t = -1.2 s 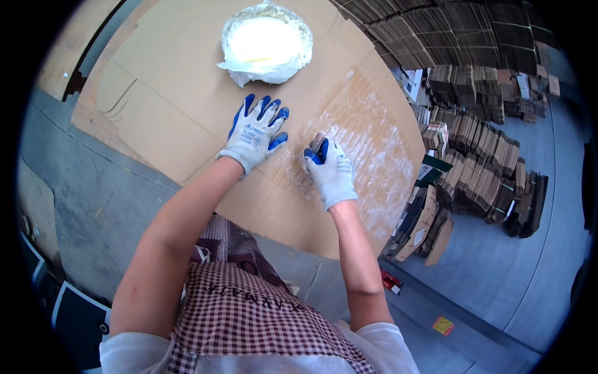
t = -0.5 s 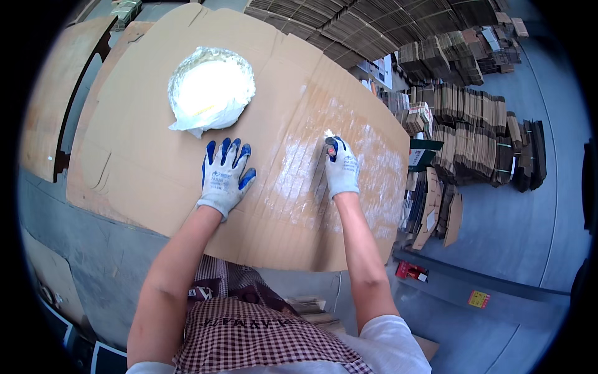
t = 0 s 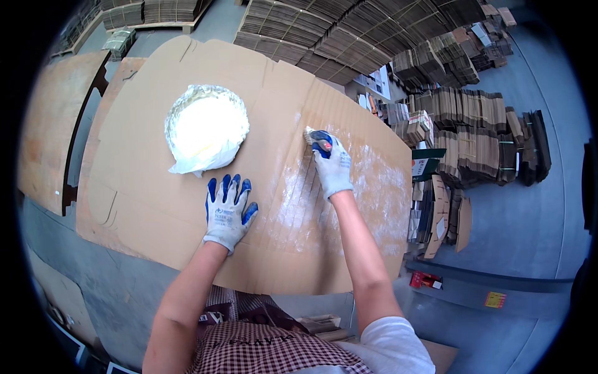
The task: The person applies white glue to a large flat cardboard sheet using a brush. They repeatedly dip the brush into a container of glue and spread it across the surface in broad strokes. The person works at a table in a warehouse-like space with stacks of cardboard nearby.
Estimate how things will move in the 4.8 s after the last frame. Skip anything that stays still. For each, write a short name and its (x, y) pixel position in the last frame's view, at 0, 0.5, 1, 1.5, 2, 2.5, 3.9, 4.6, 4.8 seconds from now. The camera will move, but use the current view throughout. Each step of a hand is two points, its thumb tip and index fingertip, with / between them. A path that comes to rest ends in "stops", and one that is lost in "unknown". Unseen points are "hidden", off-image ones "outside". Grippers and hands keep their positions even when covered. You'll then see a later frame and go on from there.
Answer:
plastic-lined glue bowl: (206, 128) (206, 128) (206, 128) (206, 128) (206, 128) (206, 128) (194, 115) (214, 237) (215, 257)
glue brush: (316, 139) (330, 122) (349, 129) (353, 134) (360, 142) (356, 135) (319, 229) (303, 316) (280, 316)
right hand: (321, 148)/(326, 135) (336, 126)/(333, 121) (349, 128)/(352, 125) (359, 127)/(367, 127) (359, 134)/(368, 137) (358, 131)/(367, 132) (334, 238)/(331, 227) (300, 326)/(308, 322) (278, 326)/(285, 323)

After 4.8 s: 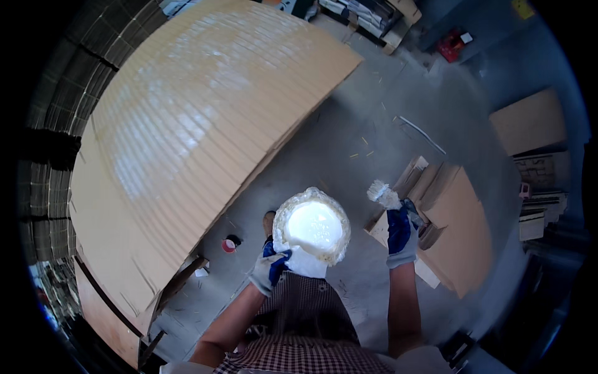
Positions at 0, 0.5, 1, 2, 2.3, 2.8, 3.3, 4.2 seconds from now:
plastic-lined glue bowl: (311, 230) (270, 193) (269, 188) hidden hidden hidden hidden hidden
glue brush: (392, 201) (316, 201) (293, 199) hidden hidden hidden hidden hidden
left hand: (287, 253)/(287, 240) (257, 210)/(254, 203) (246, 216)/(245, 211) (270, 326)/(270, 310) outside/(259, 371) outside outside outside
right hand: (401, 209)/(401, 201) (328, 204)/(327, 199) (303, 208)/(299, 206) (240, 329)/(235, 324) outside outside outside outside

